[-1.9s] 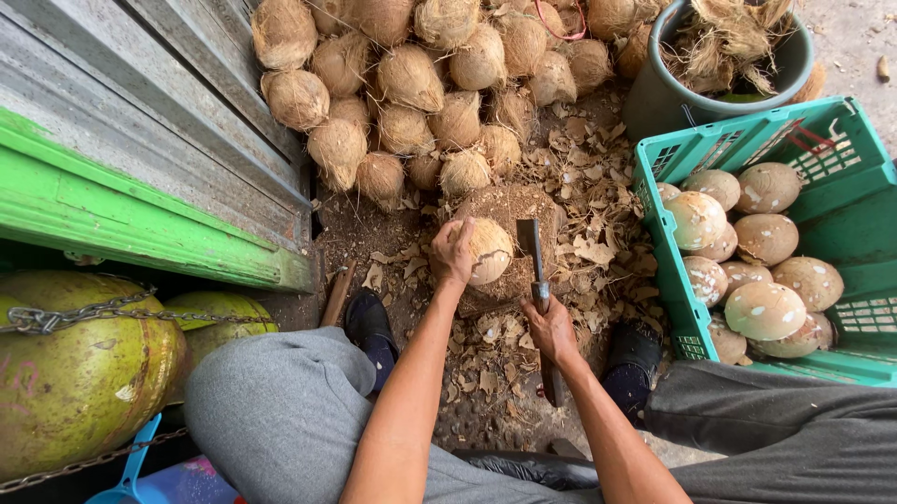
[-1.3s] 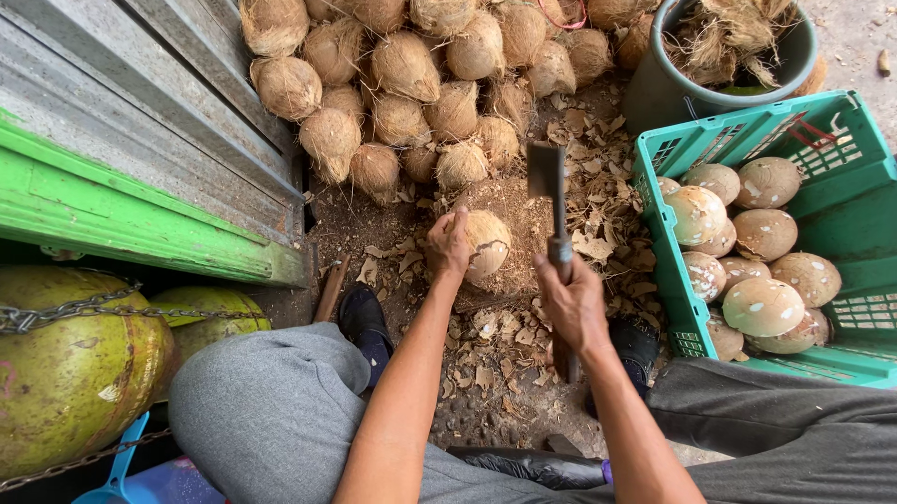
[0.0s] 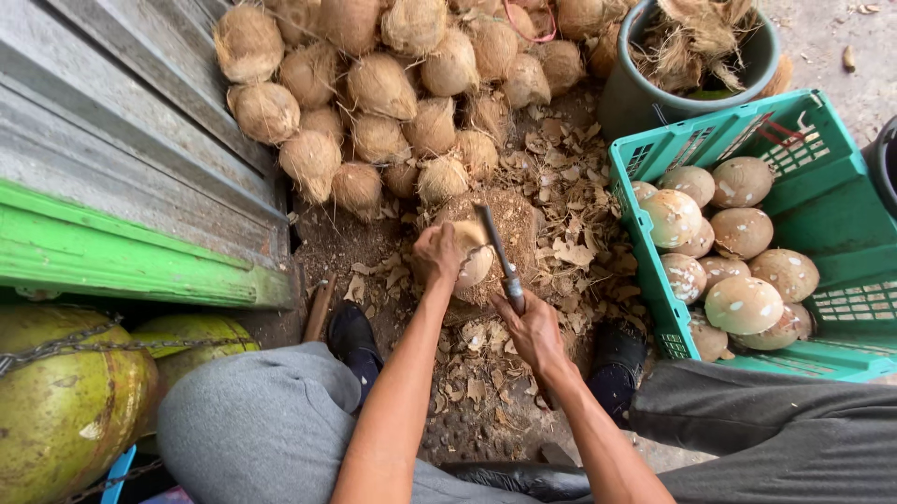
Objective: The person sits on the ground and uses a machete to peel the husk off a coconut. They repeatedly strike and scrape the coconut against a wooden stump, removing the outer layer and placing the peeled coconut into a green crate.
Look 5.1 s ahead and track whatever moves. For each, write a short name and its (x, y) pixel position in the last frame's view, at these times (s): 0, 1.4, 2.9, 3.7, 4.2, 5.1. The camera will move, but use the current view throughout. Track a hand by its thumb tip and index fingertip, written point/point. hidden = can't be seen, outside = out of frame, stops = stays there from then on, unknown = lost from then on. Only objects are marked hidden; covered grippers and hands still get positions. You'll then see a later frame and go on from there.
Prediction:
left hand: (455, 219)/(452, 230) (449, 221)/(447, 240) (453, 218)/(451, 240) (443, 226)/(440, 235) (438, 227)/(440, 235) (452, 223)/(452, 234)

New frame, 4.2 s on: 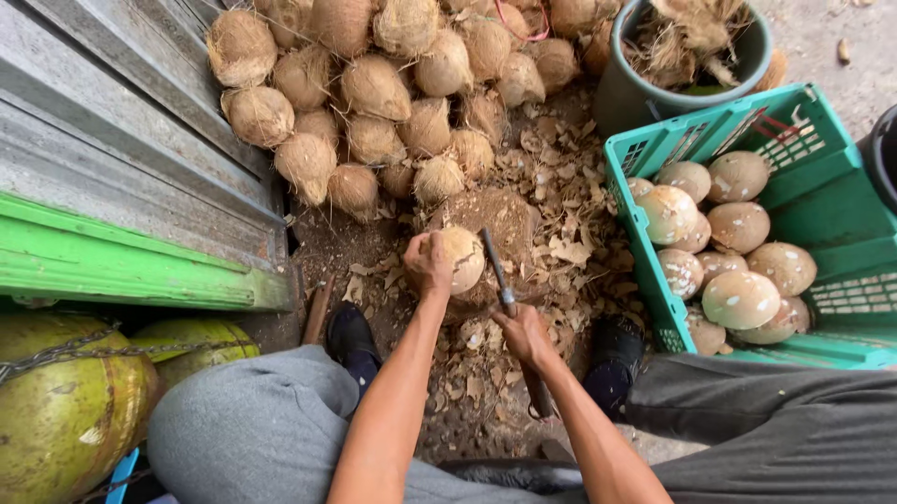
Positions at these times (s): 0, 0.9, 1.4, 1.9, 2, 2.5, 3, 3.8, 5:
machete with wooden handle: (506, 298) (505, 295) (513, 290) (508, 281) (518, 294) (509, 303) (535, 272) (534, 280) (525, 282)
right hand: (494, 305)/(493, 318) (496, 299)/(505, 320) (501, 307)/(505, 319) (491, 298)/(508, 322) (494, 290)/(505, 313) (494, 312)/(506, 321) (508, 284)/(521, 309) (511, 286)/(518, 309) (503, 287)/(515, 314)

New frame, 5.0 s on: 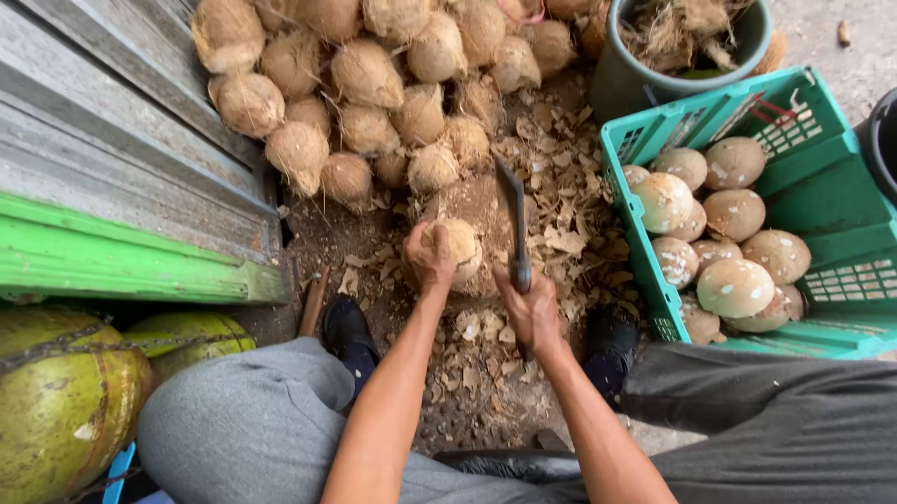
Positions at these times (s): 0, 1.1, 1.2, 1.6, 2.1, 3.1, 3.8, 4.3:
machete with wooden handle: (520, 267) (518, 267) (507, 275) (509, 274) (513, 266) (499, 283) (502, 290) (494, 280)
right hand: (498, 272)/(510, 300) (494, 273)/(513, 298) (496, 280)/(508, 303) (489, 277)/(504, 299) (492, 275)/(502, 299) (478, 295)/(485, 308) (482, 302)/(492, 315) (482, 288)/(480, 302)

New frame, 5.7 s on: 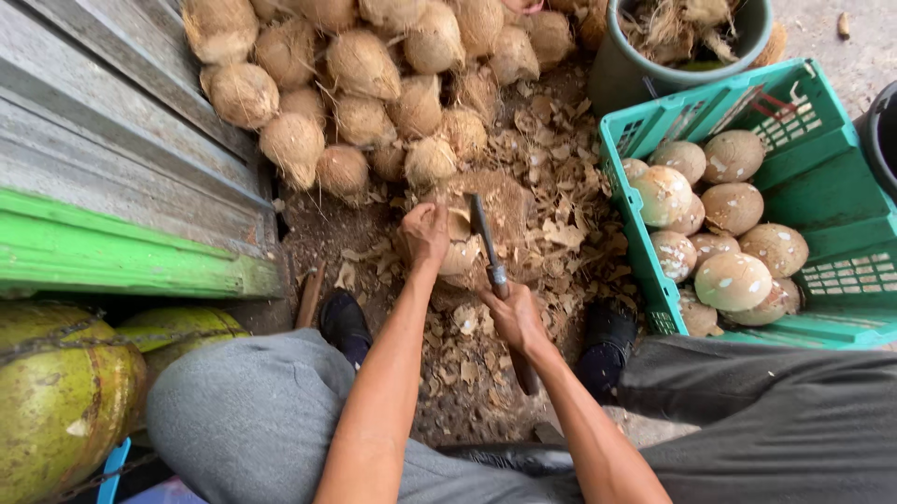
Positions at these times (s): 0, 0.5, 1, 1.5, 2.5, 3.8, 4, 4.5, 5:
machete with wooden handle: (496, 276) (501, 267) (521, 260) (494, 278) (507, 258) (496, 271) (507, 279) (497, 277) (493, 279)
left hand: (442, 198)/(438, 203) (438, 203)/(437, 223) (442, 206)/(441, 224) (445, 211)/(442, 226) (437, 222)/(429, 222) (442, 216)/(423, 216) (442, 221)/(419, 216) (432, 222)/(418, 226) (432, 221)/(422, 222)
right hand: (481, 282)/(495, 303) (483, 274)/(496, 299) (496, 270)/(509, 293) (484, 289)/(491, 302) (486, 272)/(501, 298) (487, 276)/(501, 299) (490, 287)/(493, 302) (481, 286)/(496, 309) (483, 292)/(485, 313)

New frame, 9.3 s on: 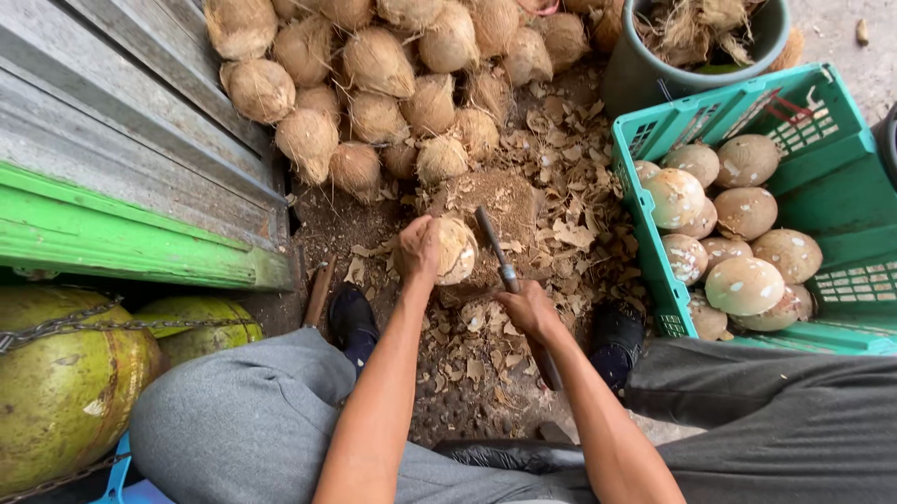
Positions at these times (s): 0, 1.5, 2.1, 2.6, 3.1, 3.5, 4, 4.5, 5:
tan coconut with cracked shell: (446, 251) (448, 259) (443, 253) (436, 252) (431, 252) (424, 252) (429, 254) (418, 252) (422, 243)
machete with wooden handle: (507, 276) (511, 287) (506, 273) (501, 271) (489, 285) (511, 266) (526, 257) (483, 260) (520, 279)
left hand: (431, 220)/(431, 240) (430, 211)/(435, 231) (426, 212)/(430, 226) (416, 216)/(422, 226) (403, 223)/(411, 236) (394, 225)/(406, 244) (420, 225)/(400, 227) (391, 232)/(399, 236) (399, 219)/(396, 231)
right hand: (491, 291)/(499, 308) (487, 284)/(496, 302) (493, 285)/(496, 295) (487, 281)/(500, 297) (475, 306)/(486, 317) (502, 287)/(509, 300) (513, 269)/(525, 274) (476, 276)/(485, 280) (513, 302)/(525, 299)

